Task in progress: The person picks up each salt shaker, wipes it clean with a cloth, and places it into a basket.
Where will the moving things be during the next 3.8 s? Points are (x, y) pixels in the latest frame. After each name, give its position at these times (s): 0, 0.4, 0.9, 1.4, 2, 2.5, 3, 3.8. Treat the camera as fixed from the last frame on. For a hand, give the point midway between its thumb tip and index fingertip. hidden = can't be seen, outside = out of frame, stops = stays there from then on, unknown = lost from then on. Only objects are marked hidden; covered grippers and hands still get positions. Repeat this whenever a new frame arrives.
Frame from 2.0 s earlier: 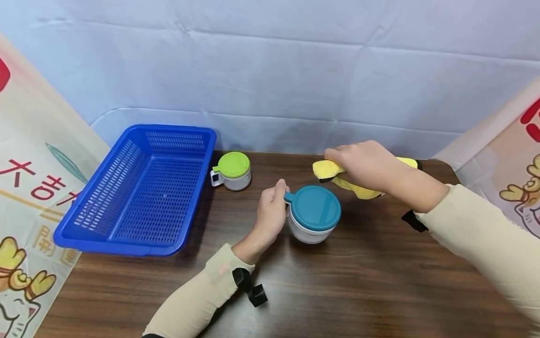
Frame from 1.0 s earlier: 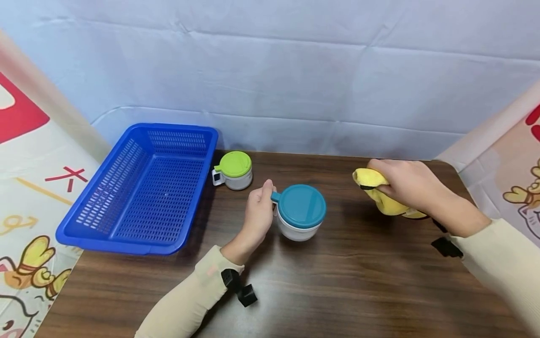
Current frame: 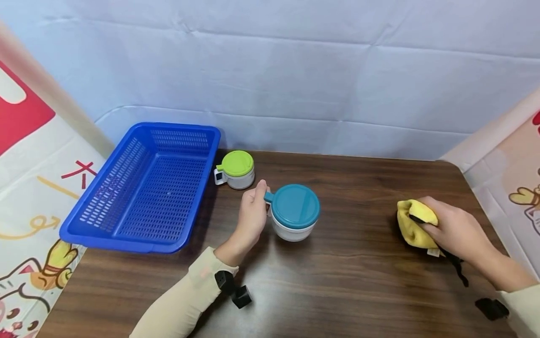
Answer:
salt shaker with teal lid: (294, 212) (293, 212) (291, 216) (285, 221) (269, 218) (251, 205) (227, 188) (194, 159)
left hand: (271, 194) (269, 193) (266, 196) (260, 201) (246, 195) (228, 181) (200, 164) (168, 136)
right hand: (423, 216) (417, 235) (408, 237) stops

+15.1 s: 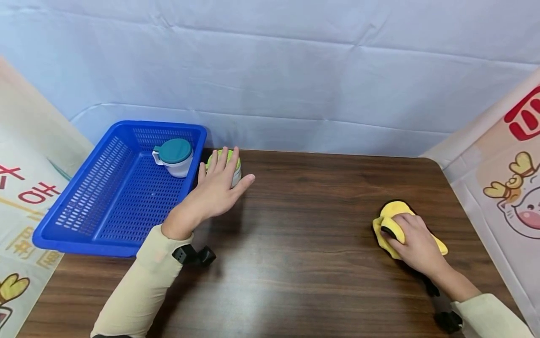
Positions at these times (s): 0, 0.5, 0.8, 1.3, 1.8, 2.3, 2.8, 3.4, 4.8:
left hand: (251, 162) (253, 173) (252, 173) (231, 168) (221, 167) (214, 165) (213, 170) (215, 175) (217, 178)

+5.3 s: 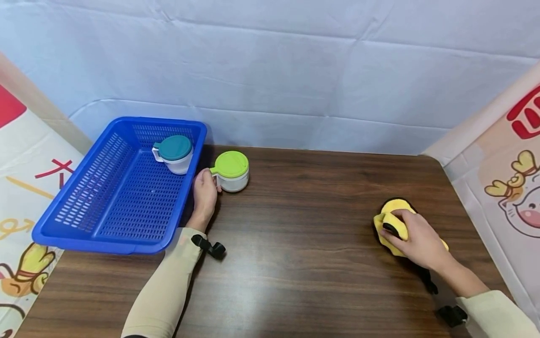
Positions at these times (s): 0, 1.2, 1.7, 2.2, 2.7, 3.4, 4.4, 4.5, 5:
salt shaker with lime green lid: (232, 171) (238, 169) (240, 168) (246, 165) (246, 162) (255, 157) (281, 154) (283, 154) (296, 155)
yellow cloth with black trim: (396, 225) (396, 226) (398, 225) (400, 221) (398, 218) (388, 209) (355, 203) (354, 202) (343, 197)
left hand: (218, 176) (221, 174) (223, 172) (227, 168) (227, 164) (235, 157) (258, 157) (260, 157) (272, 158)
right hand: (390, 225) (396, 233) (404, 226) (410, 215) (409, 212) (399, 201) (366, 191) (364, 191) (350, 186)

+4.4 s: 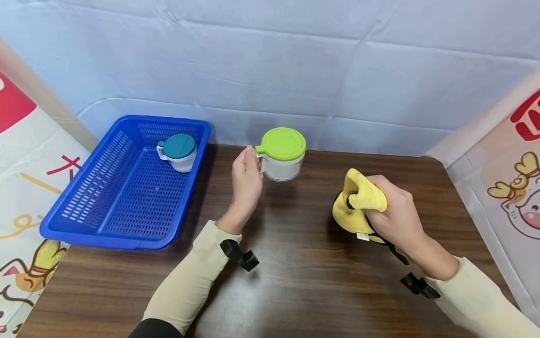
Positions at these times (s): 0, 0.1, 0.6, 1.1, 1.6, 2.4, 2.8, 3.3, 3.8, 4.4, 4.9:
salt shaker with lime green lid: (284, 153) (285, 153) (298, 154) (309, 154) (315, 149) (315, 149) (316, 150) (314, 151) (307, 158) (306, 164) (305, 168)
yellow cloth with black trim: (357, 203) (355, 201) (344, 196) (319, 189) (313, 186) (311, 181) (312, 182) (316, 185) (320, 188) (327, 191) (332, 193)
left hand: (261, 156) (263, 156) (274, 157) (285, 160) (290, 163) (293, 165) (292, 165) (288, 163) (283, 164) stops
right hand: (368, 190) (366, 190) (352, 185) (328, 182) (325, 179) (327, 179) (327, 178) (332, 179) (330, 182) (335, 185) (342, 185)

